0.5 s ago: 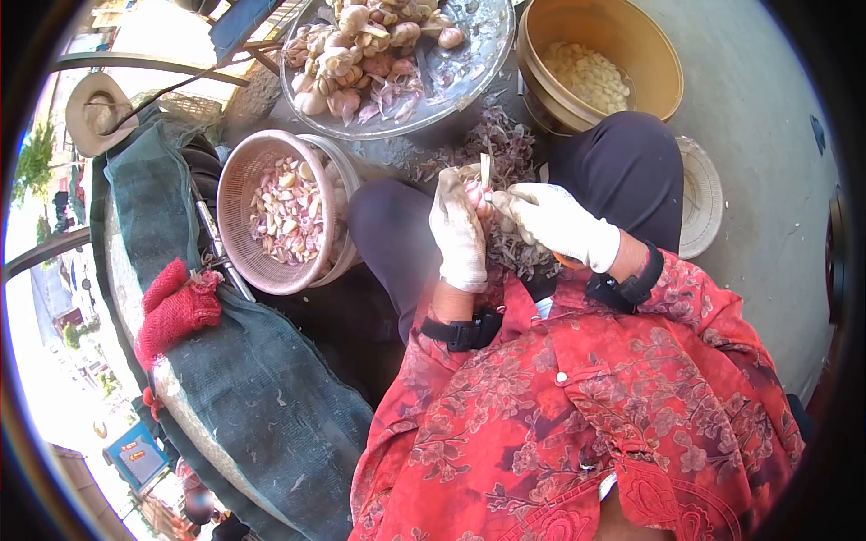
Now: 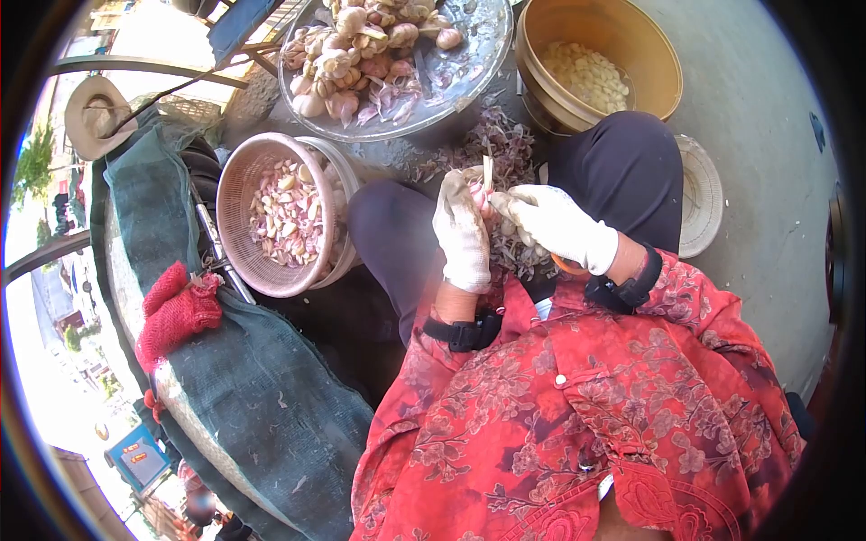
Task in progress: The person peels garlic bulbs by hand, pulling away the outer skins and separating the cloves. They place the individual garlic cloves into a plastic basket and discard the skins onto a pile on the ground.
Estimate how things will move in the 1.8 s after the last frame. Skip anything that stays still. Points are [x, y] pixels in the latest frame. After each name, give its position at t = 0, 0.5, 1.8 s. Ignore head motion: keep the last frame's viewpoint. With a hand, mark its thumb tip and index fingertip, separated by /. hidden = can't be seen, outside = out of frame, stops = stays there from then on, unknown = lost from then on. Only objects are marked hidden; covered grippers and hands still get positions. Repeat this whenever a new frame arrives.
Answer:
orange-handled scissors: [563, 261] [511, 237] [561, 263]
right hand: [498, 202]/[503, 223] [494, 248]/[522, 245] [495, 205]/[502, 223]

